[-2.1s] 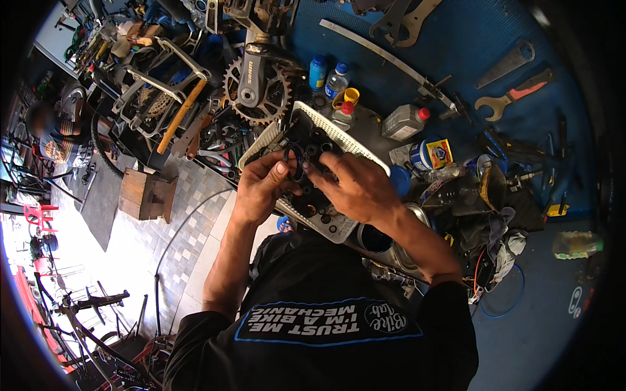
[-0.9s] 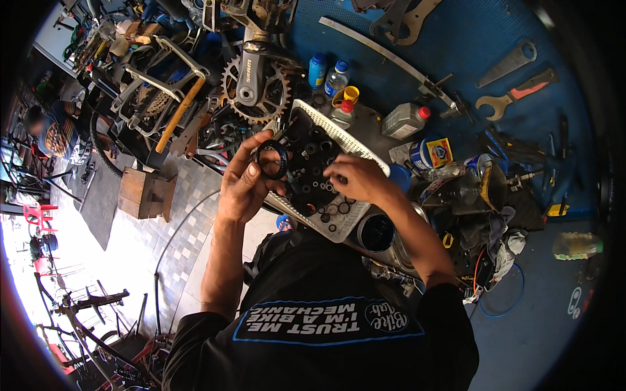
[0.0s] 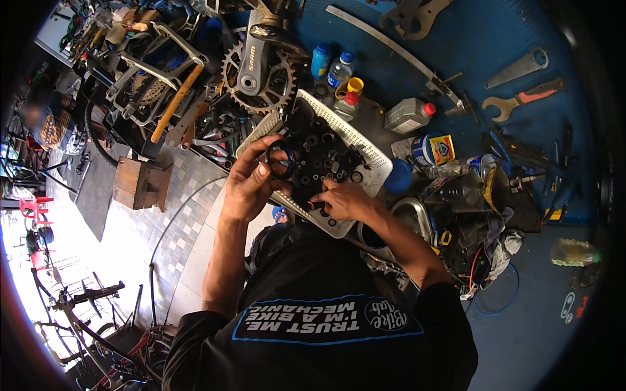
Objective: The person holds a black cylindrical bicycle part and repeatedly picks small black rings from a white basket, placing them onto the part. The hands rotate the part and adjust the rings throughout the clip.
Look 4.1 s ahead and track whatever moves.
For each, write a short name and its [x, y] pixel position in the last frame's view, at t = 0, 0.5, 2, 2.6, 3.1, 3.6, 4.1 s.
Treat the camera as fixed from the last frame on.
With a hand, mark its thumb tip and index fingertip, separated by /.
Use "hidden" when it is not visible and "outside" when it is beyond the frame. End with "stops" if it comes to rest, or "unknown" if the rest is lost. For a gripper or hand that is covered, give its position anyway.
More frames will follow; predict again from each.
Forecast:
black ring-shaped bicycle part: [280, 160] [281, 160] [280, 158] [282, 161] [289, 173] [291, 172] [303, 173]
left hand: [260, 165]/[274, 137] [261, 164]/[276, 137] [262, 162]/[276, 135] [265, 169]/[279, 138] [276, 192]/[293, 148] [268, 175]/[298, 157] [287, 176]/[308, 161]
right hand: [329, 209]/[313, 201] [314, 192]/[318, 185] [319, 179]/[322, 174] [317, 186]/[317, 180] [314, 190]/[318, 181] [325, 175]/[328, 166] [312, 189]/[310, 179]

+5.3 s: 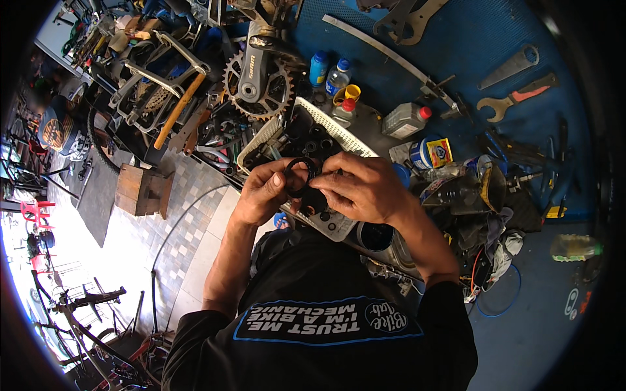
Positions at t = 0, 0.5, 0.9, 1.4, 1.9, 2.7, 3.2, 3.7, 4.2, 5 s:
black ring-shaped bicycle part: [300, 175] [300, 175] [302, 175] [294, 172] [282, 168] [283, 169] [285, 171] [290, 174] [293, 177] [295, 181]
left hand: [276, 176]/[308, 166] [275, 174]/[306, 165] [277, 174]/[306, 164] [267, 171]/[298, 160] [260, 168]/[286, 159] [262, 169]/[289, 159] [262, 170]/[291, 159] [274, 188]/[285, 148] [282, 196]/[292, 150] [281, 198]/[299, 155]
right hand: [327, 190]/[314, 182] [328, 195]/[313, 188] [326, 197]/[310, 185] [334, 183]/[325, 171] [330, 191]/[329, 186] [328, 194]/[331, 188] [323, 200]/[328, 193] [323, 202]/[326, 194] [327, 202]/[326, 196] [333, 183]/[335, 173]

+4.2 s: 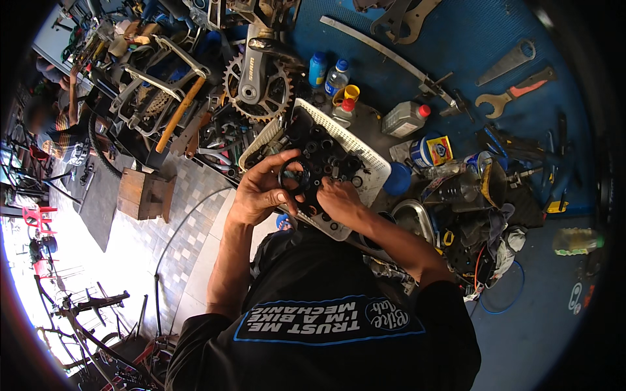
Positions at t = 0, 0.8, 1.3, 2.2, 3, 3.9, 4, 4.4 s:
left hand: [284, 196]/[293, 150] [282, 198]/[299, 156] [289, 203]/[306, 159] [289, 202]/[309, 158] [287, 201]/[307, 157] [273, 195]/[291, 155] stops
right hand: [329, 202]/[328, 196] [334, 183]/[336, 173] [316, 199]/[314, 188] [328, 199]/[320, 190] [328, 198]/[315, 191] [325, 198]/[326, 194] stops

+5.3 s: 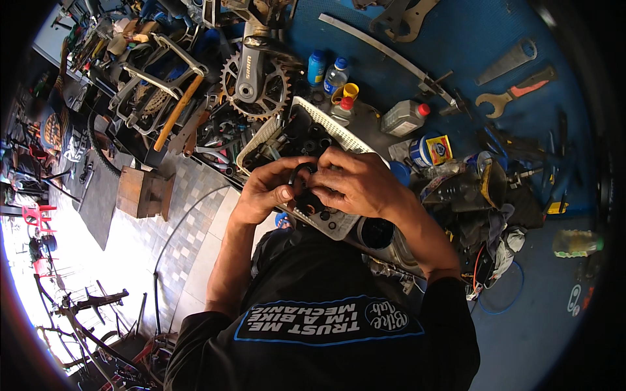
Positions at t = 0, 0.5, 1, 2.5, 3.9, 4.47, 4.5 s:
black ring-shaped bicycle part: [304, 181] [302, 179] [300, 176] [288, 178] [302, 179] stops
left hand: [289, 193]/[307, 159] [287, 191]/[306, 158] [283, 189]/[303, 155] [271, 188]/[296, 158] [281, 182]/[309, 161] [281, 187]/[309, 165] [281, 187]/[309, 165]
right hand: [317, 195]/[317, 182] [321, 193]/[316, 183] [329, 183]/[322, 171] [327, 173]/[332, 166] [326, 191]/[316, 181] [325, 201]/[314, 194] [325, 201]/[314, 194]

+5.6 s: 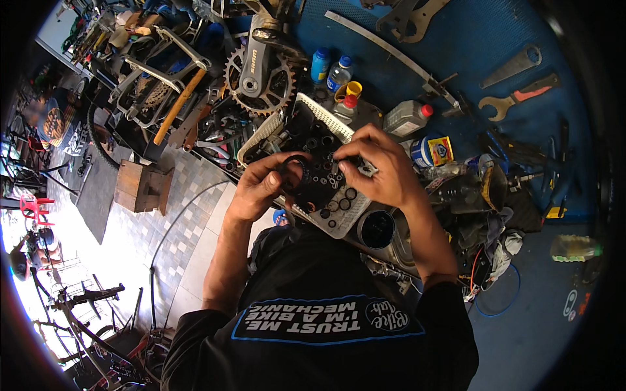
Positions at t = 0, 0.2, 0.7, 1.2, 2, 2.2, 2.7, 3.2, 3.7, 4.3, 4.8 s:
black ring-shaped bicycle part: [294, 174] [286, 170] [294, 177] [297, 178] [302, 177] [303, 177] [298, 179] [290, 182] [288, 204] [292, 185] [306, 187]
left hand: [274, 177]/[305, 156] [268, 174]/[294, 150] [281, 196]/[295, 150] [285, 193]/[303, 150] [284, 192]/[306, 151] [285, 191]/[308, 151] [284, 195]/[304, 152] [272, 210]/[291, 151] [262, 243]/[287, 172] [277, 222]/[297, 152] [306, 223]/[309, 156]
right hand: [345, 167]/[340, 157] [337, 185]/[336, 181] [328, 199]/[331, 193] [331, 176]/[334, 164] [325, 189]/[320, 182] [329, 191]/[318, 184] [341, 168]/[339, 156] [327, 197]/[327, 194] [329, 198]/[329, 194] [336, 167]/[339, 160] [324, 181]/[332, 173]

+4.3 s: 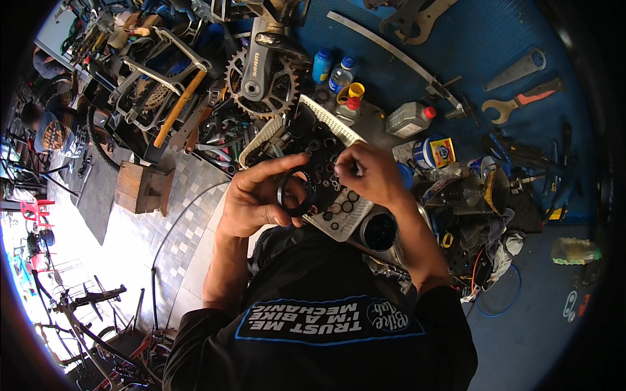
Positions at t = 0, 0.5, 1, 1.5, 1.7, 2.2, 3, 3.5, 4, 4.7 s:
black ring-shaped bicycle part: [296, 192] [310, 193] [313, 202] [314, 200] [316, 198] [317, 199] [255, 173] [247, 172] [243, 170] [249, 168]
left hand: [282, 229]/[301, 158] [310, 229]/[313, 161] [307, 244]/[314, 173] [309, 241]/[316, 171] [315, 236]/[319, 172] [317, 233]/[321, 175] [239, 189]/[245, 146] [234, 184]/[236, 154] [228, 174]/[234, 152] [237, 171]/[241, 152]
right hand: [339, 170]/[342, 164] [328, 186]/[336, 178] [326, 194]/[329, 185] [328, 190]/[329, 183] [325, 192]/[328, 183] [325, 191]/[327, 181] [345, 145]/[347, 146] [332, 159]/[324, 141] [329, 158]/[315, 131] [356, 169]/[353, 162]

